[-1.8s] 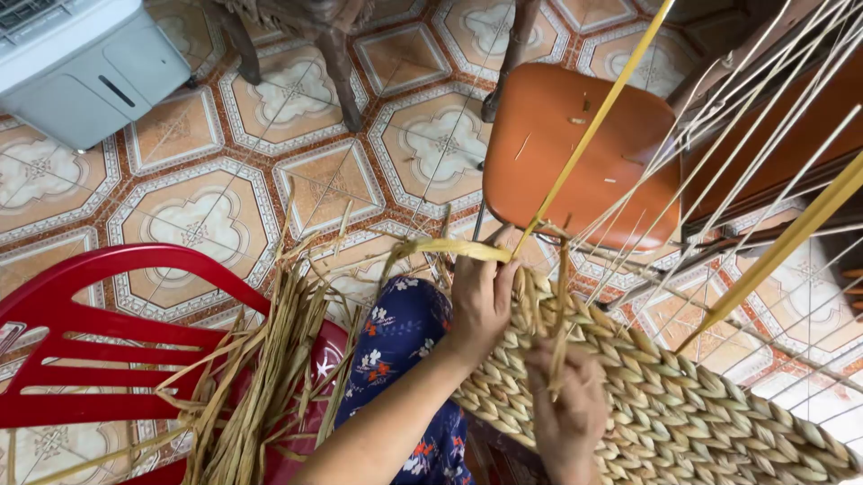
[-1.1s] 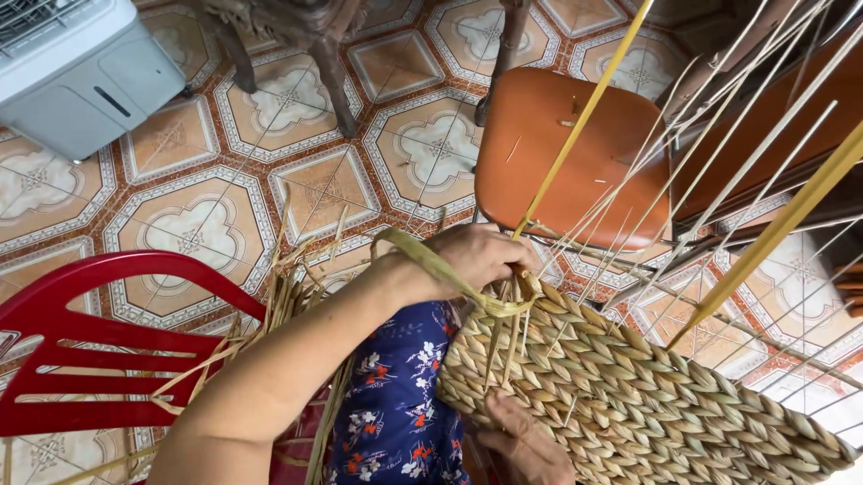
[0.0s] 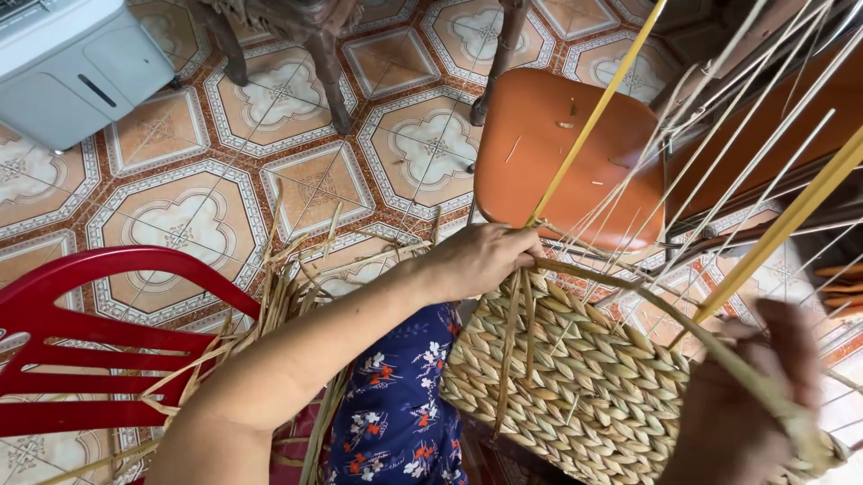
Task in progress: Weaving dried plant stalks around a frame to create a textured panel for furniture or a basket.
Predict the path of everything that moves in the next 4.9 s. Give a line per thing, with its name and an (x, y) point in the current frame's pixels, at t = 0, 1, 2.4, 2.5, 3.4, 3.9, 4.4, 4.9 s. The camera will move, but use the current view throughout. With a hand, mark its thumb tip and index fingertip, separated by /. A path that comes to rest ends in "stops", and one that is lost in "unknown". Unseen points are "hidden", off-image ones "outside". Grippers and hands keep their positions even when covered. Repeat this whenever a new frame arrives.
woven panel on yellow metal frame: (627, 384) (625, 385) (631, 378) (640, 384) (654, 393) (646, 388) (657, 396) (636, 386)
long dried weaving stalk: (688, 323) (672, 332) (631, 337) (647, 367) (642, 328) (656, 293) (638, 343) (637, 326)
left hand: (535, 262)/(531, 256) (540, 274)/(552, 274) (539, 266)/(544, 241) (542, 270)/(544, 256) (544, 271)/(543, 254) (553, 260)/(548, 252) (553, 270)/(547, 255) (556, 274)/(550, 274)
right hand: (755, 346)/(765, 322) (595, 304)/(617, 281) (597, 323)/(620, 314) (517, 324)/(559, 302) (580, 300)/(578, 277) (646, 323)/(617, 310) (567, 293)/(578, 271) (629, 336)/(627, 291)

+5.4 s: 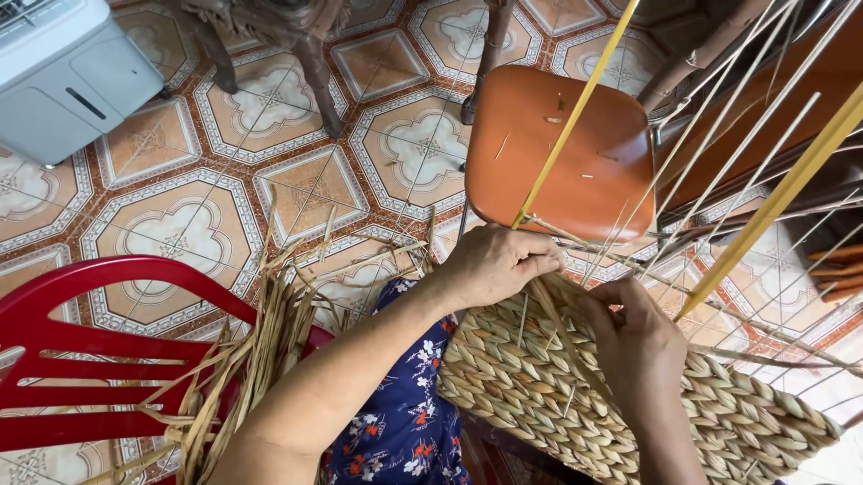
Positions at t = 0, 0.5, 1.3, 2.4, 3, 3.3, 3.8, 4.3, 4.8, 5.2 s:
woven panel on yellow metal frame: (627, 377) (628, 377) (618, 379) (620, 368) (616, 374) (612, 376) (606, 373) (610, 379) (615, 372) (604, 393)
long dried weaving stalk: (647, 330) (595, 317) (670, 289) (638, 324) (643, 336) (667, 305) (673, 332) (612, 359) (612, 343) (578, 339)
left hand: (557, 263)/(552, 261) (556, 264)/(554, 240) (556, 269)/(557, 259) (570, 285)/(570, 251) (579, 288)/(563, 287) (556, 294)/(573, 283) (582, 288)/(578, 287) (599, 283)/(582, 283) (588, 290)/(592, 253) (573, 295)/(572, 285)
right hand: (586, 299)/(600, 295) (571, 337)/(585, 321) (622, 269)/(617, 261) (604, 336)/(629, 323) (678, 326)/(674, 307) (607, 295)/(608, 272) (664, 329)/(644, 319) (608, 313)/(617, 309) (609, 356)/(615, 335) (625, 352)/(639, 333)

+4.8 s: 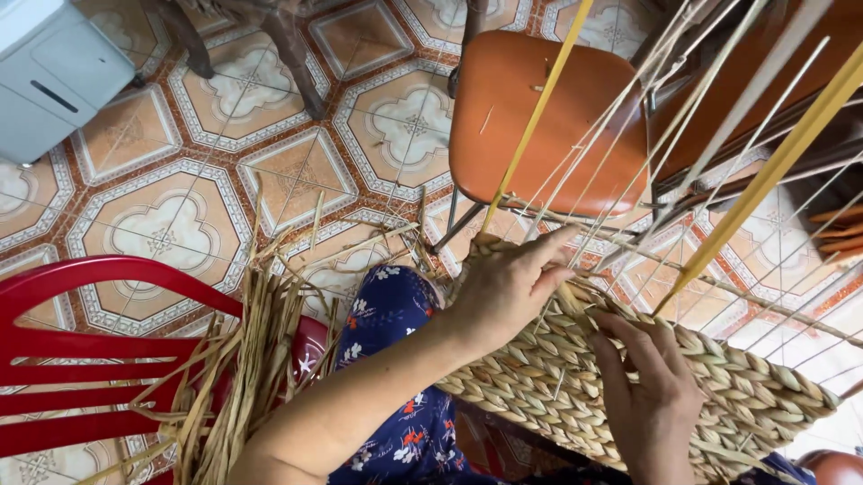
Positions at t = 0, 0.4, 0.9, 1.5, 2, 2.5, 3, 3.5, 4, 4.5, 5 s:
woven panel on yellow metal frame: (600, 353) (590, 374) (613, 340) (602, 343) (593, 336) (584, 340) (579, 340) (603, 354) (620, 374) (605, 368) (597, 359)
red plastic chair: (121, 377) (121, 377) (121, 377) (117, 404) (128, 386) (131, 373) stops
bundle of dried stalks: (249, 370) (249, 370) (245, 372) (254, 369) (256, 353) (253, 382) stops
long dried weaving stalk: (593, 323) (559, 322) (559, 322) (559, 322) (559, 322) (559, 322) (559, 322) (559, 322) hidden hidden hidden
long dried weaving stalk: hidden hidden hidden hidden hidden hidden (237, 234) (609, 364) (656, 412) (708, 386) (708, 379)
left hand: (569, 270)/(571, 232) (553, 277)/(552, 266) (271, 315)/(272, 308) (271, 348)/(269, 344) (272, 321)/(279, 321) (297, 405)/(300, 423) (232, 256)/(256, 262) (581, 377)/(578, 382) (556, 278)/(555, 262) (546, 283)/(544, 275) (562, 265)/(557, 248)
right hand: (593, 337)/(599, 314) (611, 332)/(625, 312) (669, 329)/(659, 319) (670, 337)/(658, 323) (656, 342)/(649, 332) (644, 333)/(638, 325) (645, 338)/(640, 326) (645, 359)/(642, 341) (773, 398)/(784, 370) (583, 291)/(588, 270) (582, 306)/(595, 296)

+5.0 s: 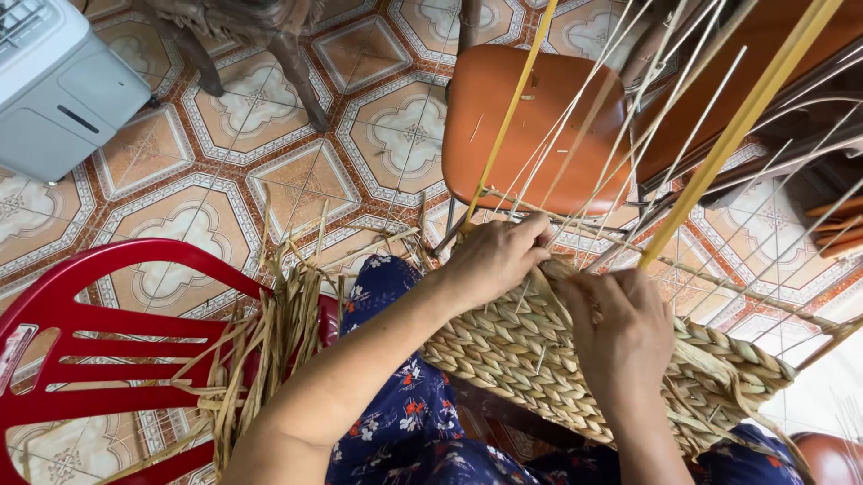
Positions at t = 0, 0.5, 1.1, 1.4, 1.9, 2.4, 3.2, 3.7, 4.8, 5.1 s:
woven panel on yellow metal frame: (580, 337) (594, 332) (591, 296) (584, 286) (567, 319) (589, 332) (585, 331) (578, 336) stops
long dried weaving stalk: (681, 350) (644, 264) (635, 252) (632, 280) (605, 312) (667, 322) (718, 252) (716, 232) (716, 278) (706, 264)
left hand: (548, 253)/(542, 236) (556, 261)/(552, 265) (543, 265)/(543, 264) (546, 264)/(549, 263) (553, 264)/(549, 262) (569, 260)/(563, 249) (566, 272)/(559, 264) (567, 268)/(569, 258) (560, 272)/(572, 263) (568, 262)/(570, 263)
right hand: (564, 288)/(576, 279) (621, 264)/(615, 242) (622, 271)/(605, 269) (612, 285)/(603, 261) (619, 321)/(620, 316) (562, 330)/(581, 319) (597, 281)/(599, 277) (572, 312)/(601, 291) (602, 269)/(602, 251) (652, 291)/(629, 282)

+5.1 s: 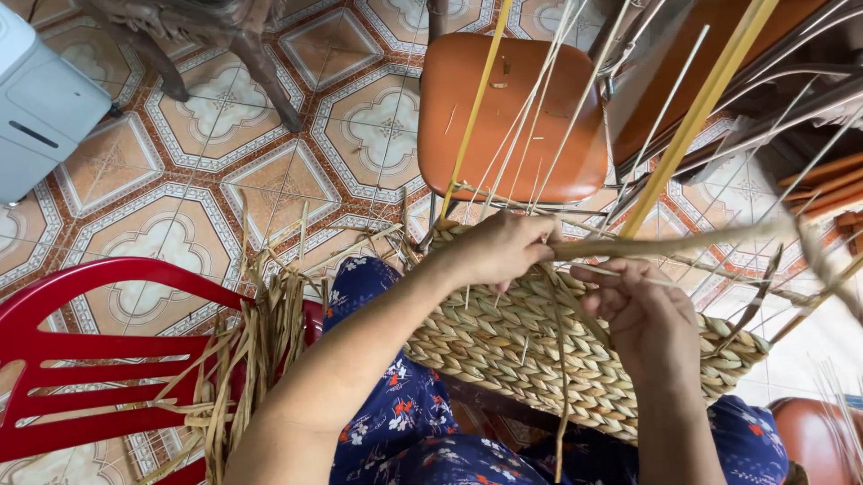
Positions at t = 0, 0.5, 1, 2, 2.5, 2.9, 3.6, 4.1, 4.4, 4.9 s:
woven panel on yellow metal frame: (566, 323) (569, 323) (569, 318) (583, 327) (571, 328) (576, 323) (576, 325) (590, 320) (591, 322) (578, 328)
long dried weaving stalk: (688, 242) (663, 300) (657, 292) (667, 308) (611, 325) (613, 327) (626, 336) (693, 254) (722, 294) (554, 338)
left hand: (552, 250)/(554, 251) (569, 252)/(573, 256) (529, 225)/(523, 216) (579, 260)/(571, 254) (577, 255)/(579, 242) (588, 278)/(599, 269) (588, 248)/(589, 240) (589, 295)/(586, 281) (584, 300)/(574, 289) (571, 260)/(564, 271)
right hand: (636, 274)/(612, 266) (636, 299)/(655, 280) (658, 332)/(667, 300) (647, 344)/(642, 314) (707, 276)/(679, 273) (623, 311)/(654, 273) (625, 365)/(630, 327) (632, 284)/(664, 268) (599, 271)/(605, 251) (610, 261)/(610, 248)

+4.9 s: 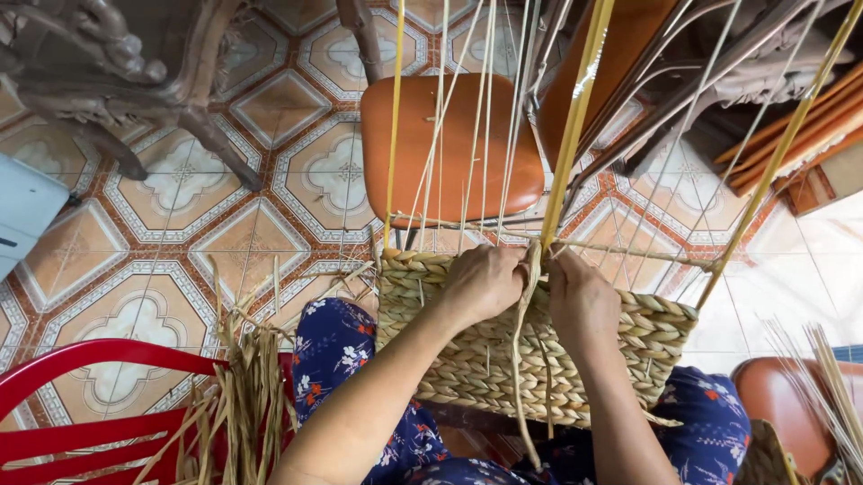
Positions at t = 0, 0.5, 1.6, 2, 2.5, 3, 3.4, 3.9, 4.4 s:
long dried weaving stalk: (519, 344) (482, 316) (625, 278) (647, 314) (683, 324) (689, 329) (679, 325) (704, 376) (696, 396)
left hand: (523, 266)/(519, 278) (526, 258)/(521, 256) (524, 245)/(520, 248) (504, 237)/(512, 241) (395, 243)/(409, 249) (418, 255)/(413, 236) (521, 302)/(572, 282) (559, 273)/(559, 270) (555, 270)/(558, 257)
right hand: (557, 262)/(556, 250) (597, 256)/(587, 261) (647, 294)/(640, 297) (732, 317)/(715, 321) (765, 347)/(736, 350) (746, 363)/(710, 365) (583, 334)/(581, 309) (589, 300)/(583, 279) (578, 278)/(586, 260)

